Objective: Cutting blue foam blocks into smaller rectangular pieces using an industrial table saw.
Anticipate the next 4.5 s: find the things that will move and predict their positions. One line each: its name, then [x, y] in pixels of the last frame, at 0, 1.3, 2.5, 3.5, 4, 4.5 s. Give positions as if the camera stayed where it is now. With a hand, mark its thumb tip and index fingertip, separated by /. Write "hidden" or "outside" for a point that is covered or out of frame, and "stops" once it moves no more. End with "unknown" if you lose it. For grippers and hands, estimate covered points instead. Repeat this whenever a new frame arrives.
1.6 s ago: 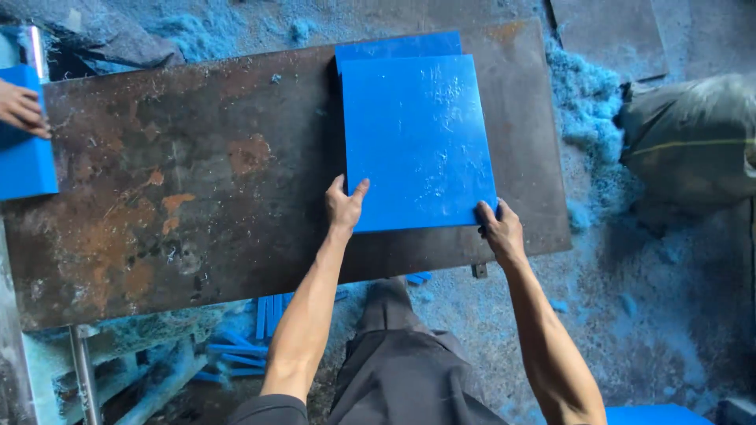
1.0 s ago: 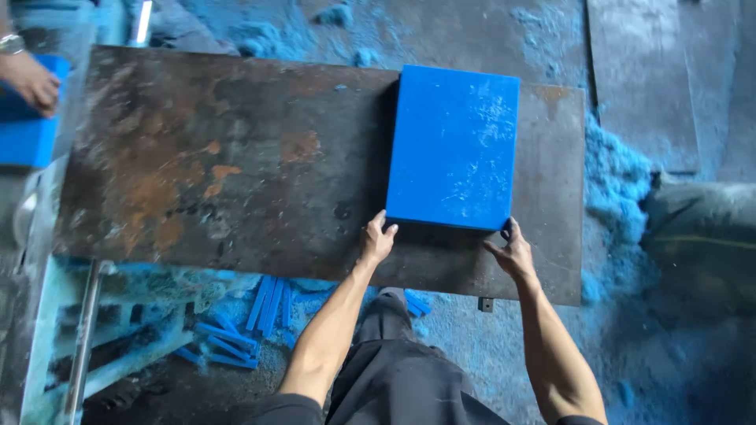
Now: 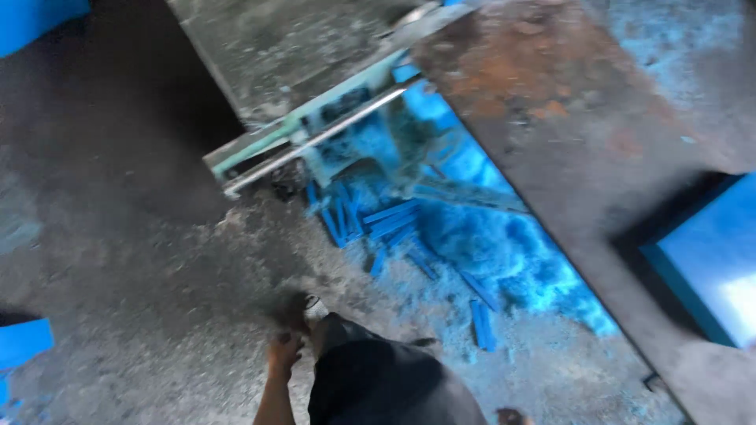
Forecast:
left hand: [299, 332]/[295, 328] [148, 188]/[152, 190] outside outside outside outside

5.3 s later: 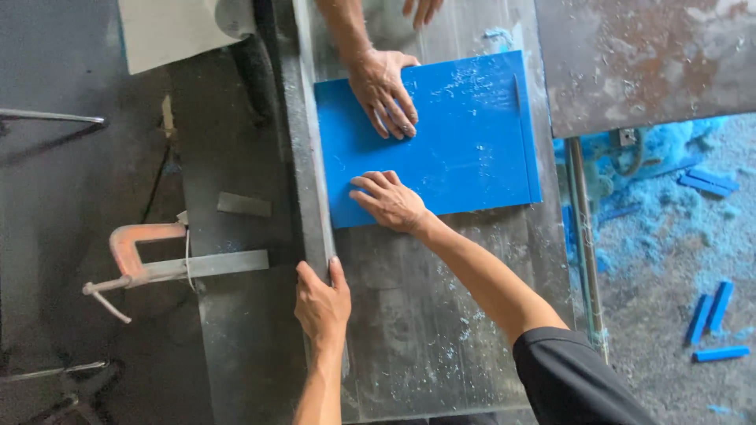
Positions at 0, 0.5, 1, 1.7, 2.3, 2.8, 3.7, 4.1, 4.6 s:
blue foam slab: [425, 139] [437, 205] [479, 302] [465, 372] outside outside outside outside hidden
thin blue foam strip: [528, 128] [528, 128] [558, 157] hidden hidden hidden hidden hidden hidden
left hand: [335, 259]/[313, 270] [342, 266]/[308, 263] [405, 282]/[389, 250] [413, 377]/[387, 357] outside outside outside outside [733, 410]/[726, 402]
right hand: [364, 207]/[353, 195] [390, 276]/[381, 262] [585, 231]/[599, 234] outside outside outside outside outside unknown

